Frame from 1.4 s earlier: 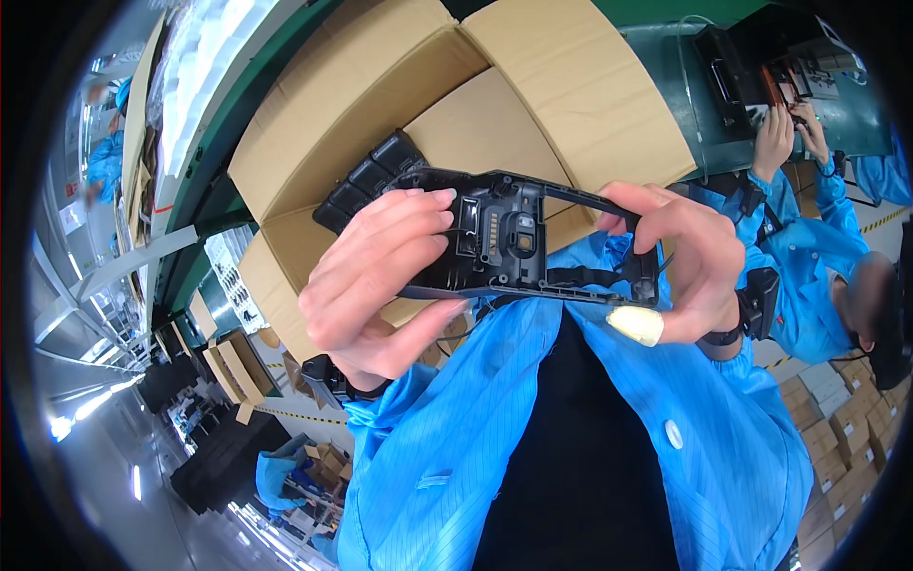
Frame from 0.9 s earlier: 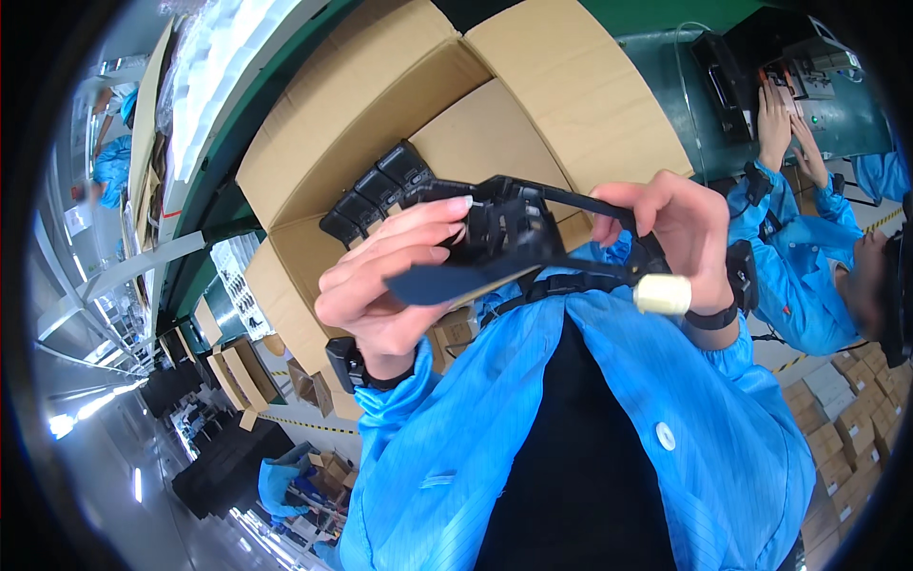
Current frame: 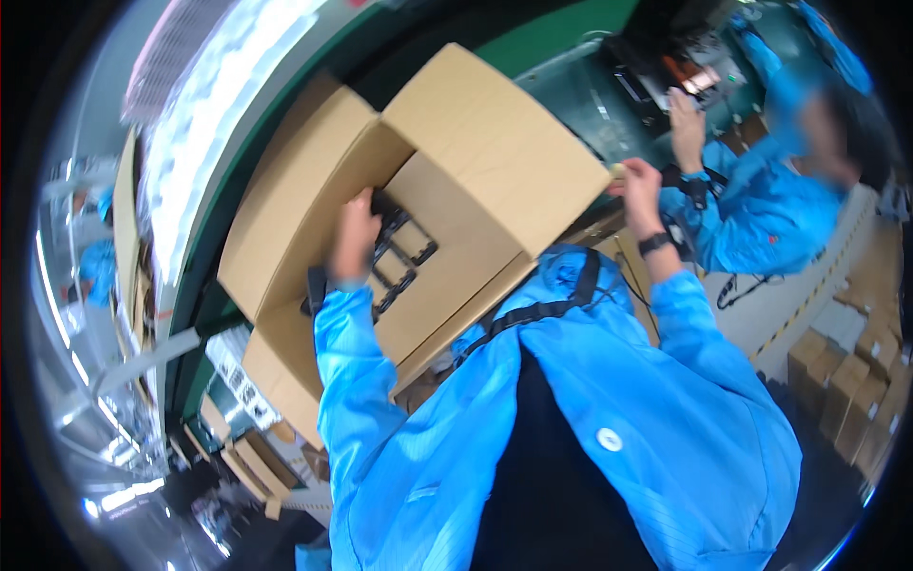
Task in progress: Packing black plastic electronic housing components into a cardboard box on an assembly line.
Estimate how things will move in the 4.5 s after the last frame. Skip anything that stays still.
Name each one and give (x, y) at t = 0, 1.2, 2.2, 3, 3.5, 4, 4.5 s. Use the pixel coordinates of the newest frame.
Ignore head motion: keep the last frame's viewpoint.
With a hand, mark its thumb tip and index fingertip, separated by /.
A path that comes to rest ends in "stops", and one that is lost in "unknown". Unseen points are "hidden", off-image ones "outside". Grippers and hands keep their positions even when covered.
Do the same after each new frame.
black plastic housing: (371, 260) (440, 230) (455, 281) (450, 275) (452, 280) (464, 289) (470, 296)
left hand: (376, 216)/(371, 189) (467, 318)/(429, 237) (418, 298)/(411, 275) (423, 305)/(402, 265) (424, 305)/(405, 275) (426, 302)/(418, 291) (436, 311)/(427, 296)
right hand: (623, 170)/(615, 166) (560, 246)/(575, 219) (548, 287)/(562, 244) (524, 309)/(469, 306) (528, 308)/(473, 301) (535, 330)/(511, 290) (537, 338)/(511, 297)

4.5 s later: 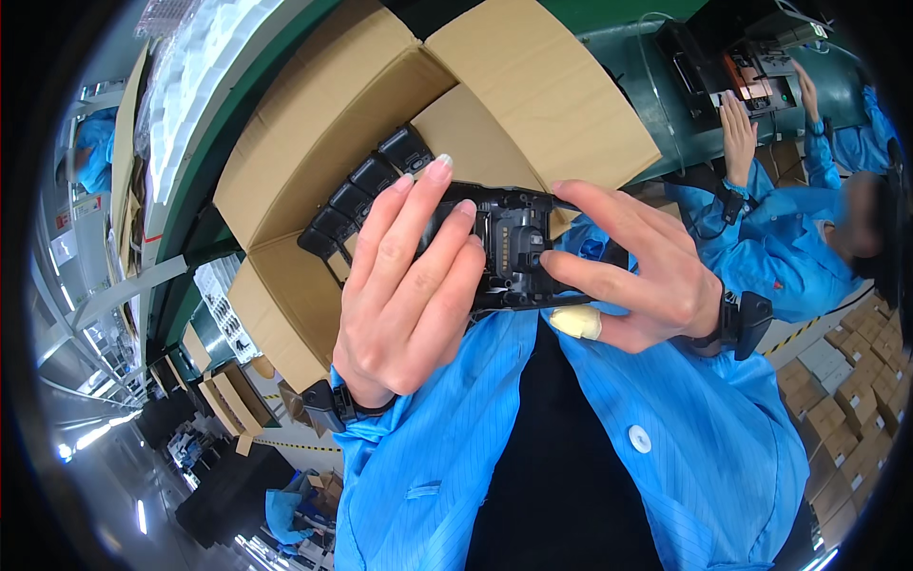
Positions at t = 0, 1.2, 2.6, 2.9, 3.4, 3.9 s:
black plastic housing: (511, 248) (500, 238) (631, 93) (621, 85) stops
black plastic housing: hidden hidden (367, 195) (358, 237) (569, 175) (528, 234)
left hand: (469, 258)/(464, 239) (468, 273)/(447, 214) (413, 135)/(414, 120) (436, 173)/(434, 165) (508, 285)/(467, 183) (491, 287)/(490, 213)
right hand: (570, 308)/(557, 257) (559, 291)/(582, 234) (607, 136)/(628, 122) (604, 137)/(617, 130) (653, 237)/(675, 180) (613, 282)/(626, 206)

